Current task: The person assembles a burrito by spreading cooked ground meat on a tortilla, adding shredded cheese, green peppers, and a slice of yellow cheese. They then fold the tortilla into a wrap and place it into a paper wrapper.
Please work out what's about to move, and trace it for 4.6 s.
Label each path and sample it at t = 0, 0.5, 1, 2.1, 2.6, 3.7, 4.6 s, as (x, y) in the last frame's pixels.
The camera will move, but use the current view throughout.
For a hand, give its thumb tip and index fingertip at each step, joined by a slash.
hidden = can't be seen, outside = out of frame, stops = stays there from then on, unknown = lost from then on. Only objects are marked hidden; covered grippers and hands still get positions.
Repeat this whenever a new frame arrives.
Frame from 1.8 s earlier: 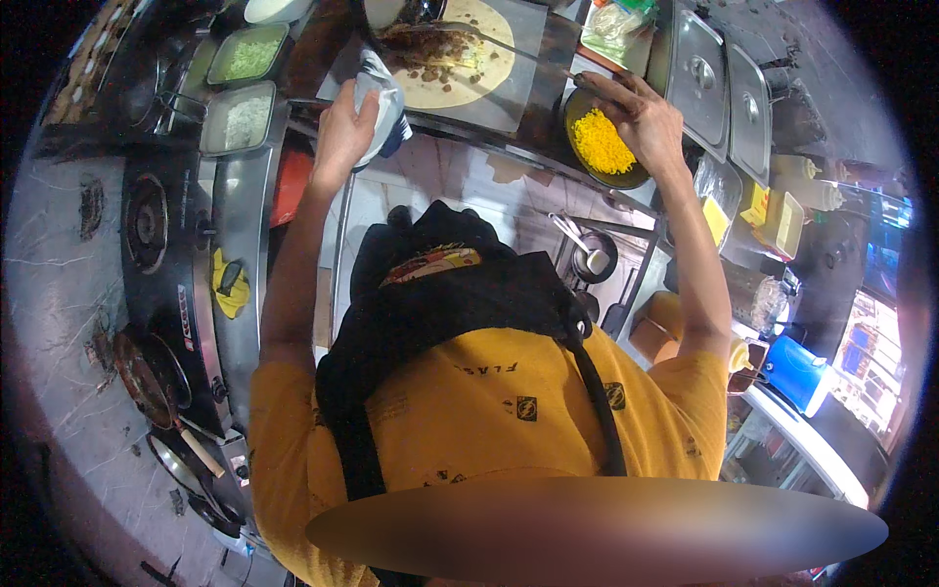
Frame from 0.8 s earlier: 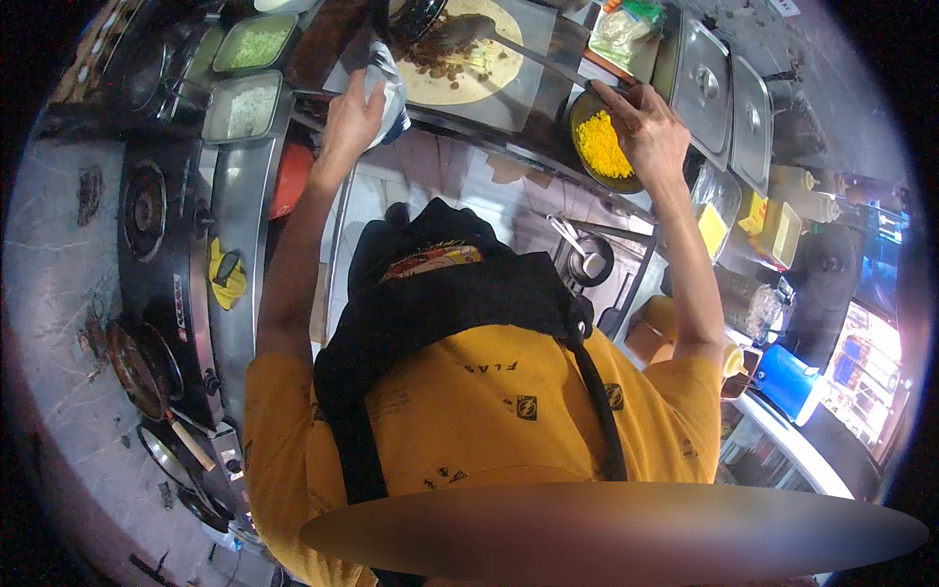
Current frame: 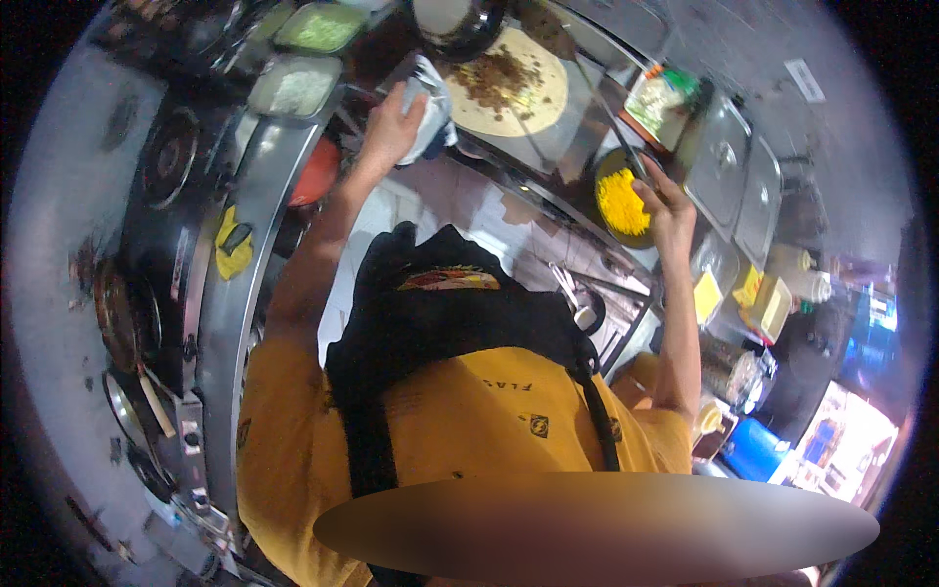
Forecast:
small black frying pan: (452, 18) (256, 148) (165, 152) stops
long metal spatula: (590, 85) (331, 123) (167, 156) (178, 169) (170, 165) stops
blue and white cloth: (427, 112) (289, 253) (176, 210) (207, 274) (238, 281) hidden hidden
left hand: (425, 99)/(408, 88) (279, 257)/(291, 248) (167, 205)/(177, 204) (185, 284)/(195, 265) (244, 286)/(222, 286) (433, 56)/(434, 51) (494, 51)/(501, 48)
right hand: (637, 183)/(646, 158) (474, 168)/(463, 150) (191, 158)/(195, 160) (191, 203)/(210, 163) (190, 183)/(208, 143) (553, 144)/(559, 132) (526, 80)/(524, 70)

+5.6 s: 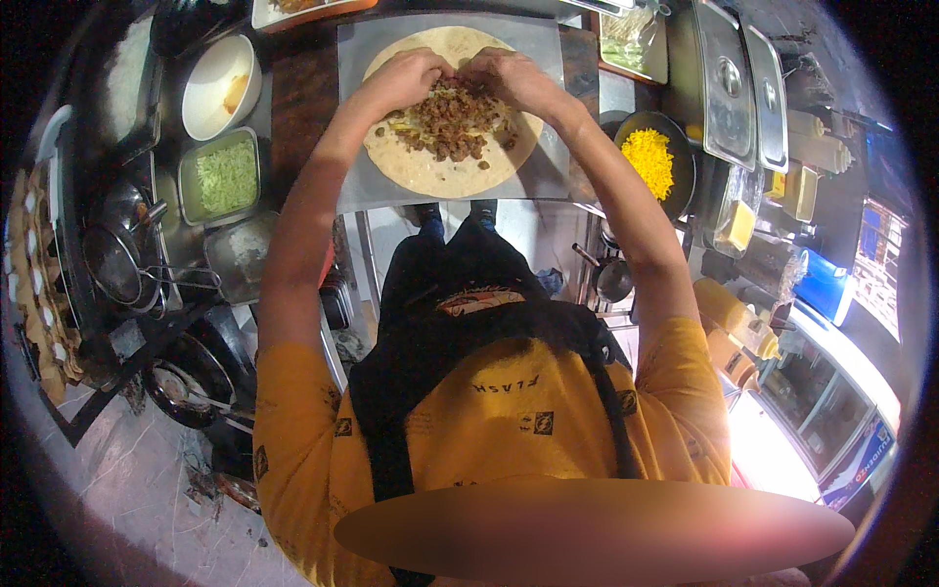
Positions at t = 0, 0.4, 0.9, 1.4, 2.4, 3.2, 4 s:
cooked ground meat: (452, 117) (452, 122) (454, 116) (455, 118) (448, 113) (427, 123) (449, 115)
left hand: (440, 76)/(446, 69) (437, 114)/(444, 88) (456, 66)/(457, 62) (462, 67)/(465, 68) (424, 152)/(416, 144) (379, 130)/(375, 114) (388, 119)/(388, 108)
right hand: (483, 84)/(465, 75) (474, 107)/(464, 91) (508, 74)/(488, 60) (525, 94)/(514, 81) (487, 156)/(490, 144) (439, 121)/(425, 104) (508, 158)/(503, 146)

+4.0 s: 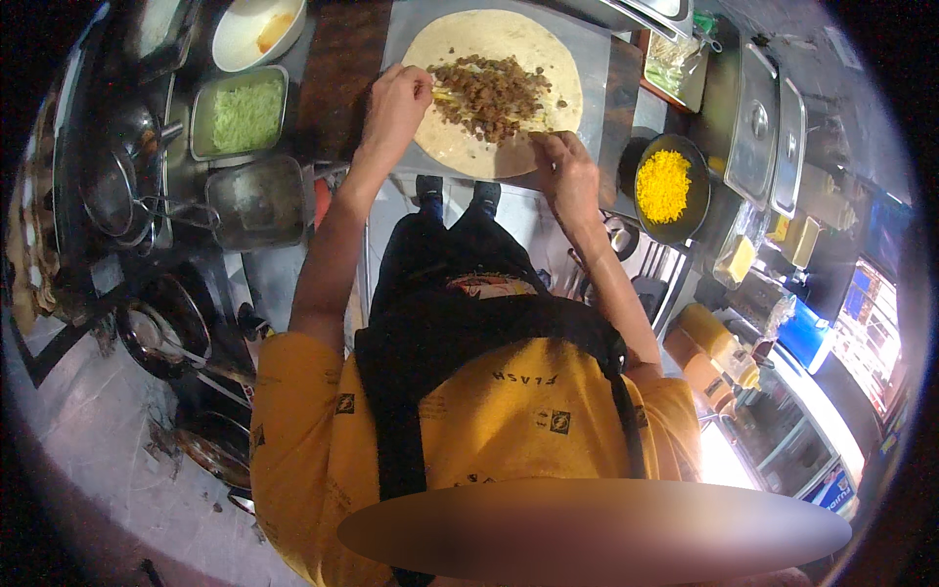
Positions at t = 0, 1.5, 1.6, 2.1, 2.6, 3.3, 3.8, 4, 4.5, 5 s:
left hand: (427, 87)/(429, 77) (465, 49)/(468, 49) (472, 44)/(474, 40) (484, 143)/(474, 126) (519, 129)/(517, 112) (525, 103)/(528, 90) (530, 104)/(534, 91) (525, 127)/(530, 114) (509, 138)/(515, 128) (518, 100)/(517, 88)
right hand: (541, 149)/(538, 137) (544, 79)/(535, 68) (551, 85)/(543, 72) (527, 147)/(529, 137) (530, 125)/(530, 115) (540, 105)/(545, 92) (558, 110)/(558, 98) (567, 111)/(568, 101) (558, 113)/(556, 102) (531, 101)/(538, 90)

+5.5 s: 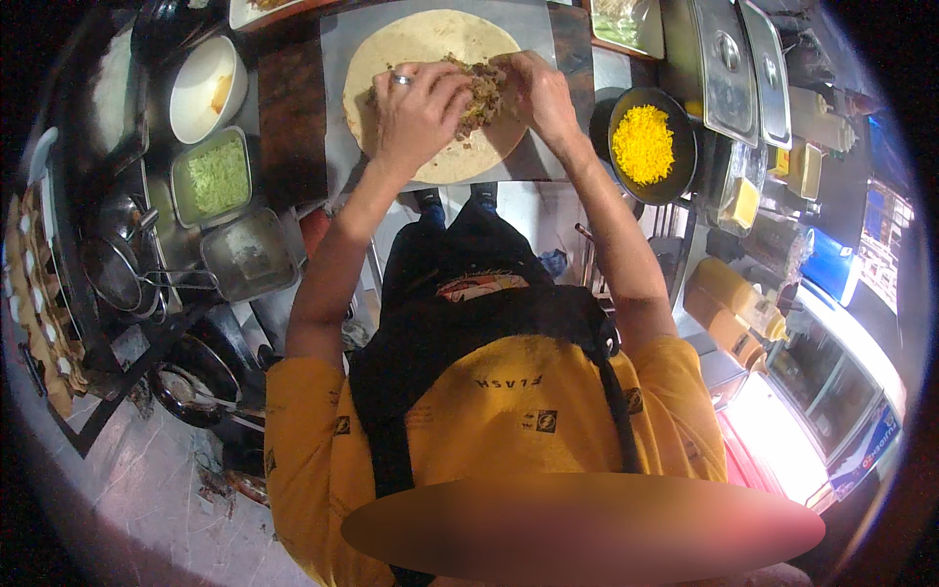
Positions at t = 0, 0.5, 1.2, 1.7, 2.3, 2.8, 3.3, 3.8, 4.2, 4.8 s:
cooked ground meat: (455, 94) (446, 94) (437, 95) (438, 92) (436, 87) (433, 97) (435, 95) (442, 97) stops
left hand: (469, 102)/(465, 85) (467, 130)/(469, 115) (449, 147)/(440, 135) (459, 139)/(455, 123) (464, 98)/(464, 87) (347, 113)/(354, 94) (369, 77)/(373, 71) (376, 72)/(391, 60) (381, 78)/(400, 60) (436, 142)/(391, 80)
right hand: (507, 83)/(498, 65) (505, 87)/(493, 66) (502, 136)/(502, 124) (470, 134)/(477, 126) (481, 96)/(481, 83) (526, 82)/(517, 60) (509, 72)/(491, 60) (498, 73)/(489, 63) (474, 59)/(455, 50) (513, 114)/(519, 69)

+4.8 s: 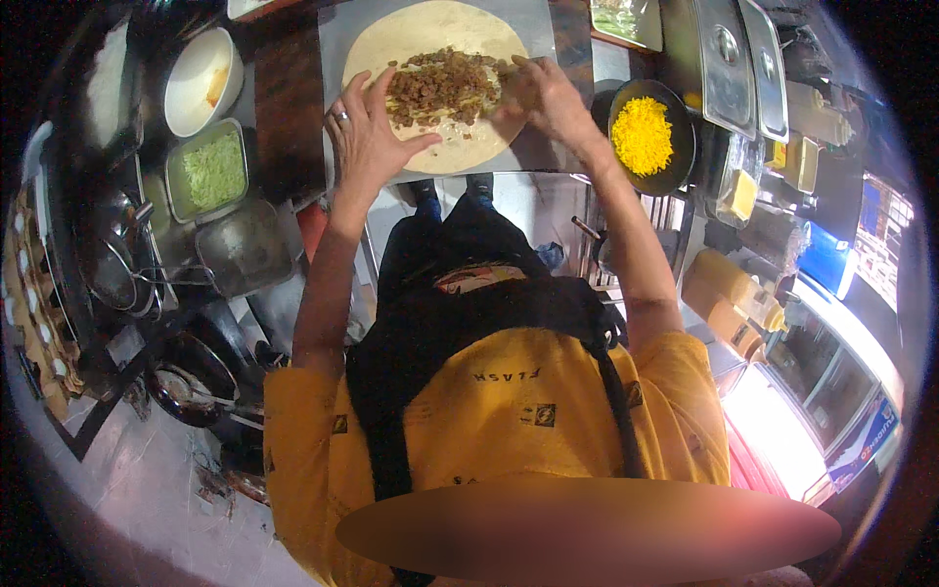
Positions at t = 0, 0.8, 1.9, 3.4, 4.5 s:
orange sauce squeeze bottle: (723, 323) (723, 323) (723, 323) (716, 333) (554, 175)
left hand: (435, 133)/(390, 70) (421, 128)/(392, 56) (441, 86)/(476, 51) (676, 283)/(673, 273) (406, 206)/(418, 205)
right hand: (511, 105)/(517, 60) (487, 117)/(494, 57) (442, 92)/(455, 29) (706, 319)/(716, 317) (554, 211)/(568, 133)

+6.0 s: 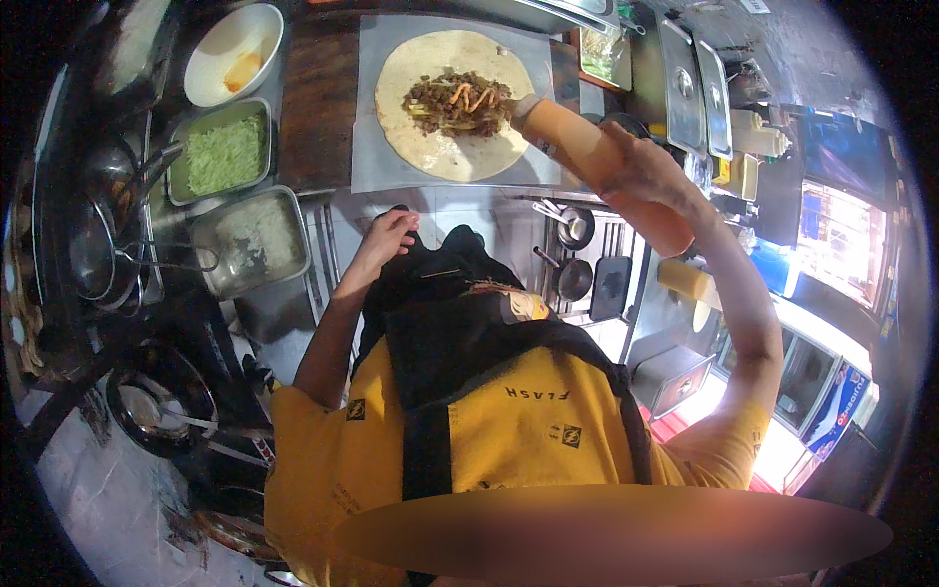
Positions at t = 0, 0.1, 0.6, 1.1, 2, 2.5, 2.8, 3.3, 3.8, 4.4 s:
orange sauce squeeze bottle: (605, 170) (604, 169) (605, 178) (581, 159) (691, 341) stops
yellow sauce squeeze bottle: (684, 279) (684, 279) (684, 279) (684, 279) (697, 274) (681, 279) (666, 184) (567, 193) (565, 183) (583, 180)
left hand: (411, 216)/(417, 219) (412, 215)/(418, 219) (415, 217)/(420, 220) (452, 214)/(455, 218) (691, 302)/(716, 268) (690, 310)/(709, 270) (706, 236)/(694, 186) (550, 154)/(543, 153) (519, 137)/(535, 146) (532, 132)/(552, 141)
right hand: (602, 189)/(601, 127) (603, 189)/(602, 128) (605, 194)/(607, 138) (539, 203)/(591, 161) (643, 323)/(664, 338) (671, 277)/(688, 273) (659, 226)/(682, 183) (561, 210)/(542, 156) (544, 192)/(529, 150) (558, 186)/(544, 148)

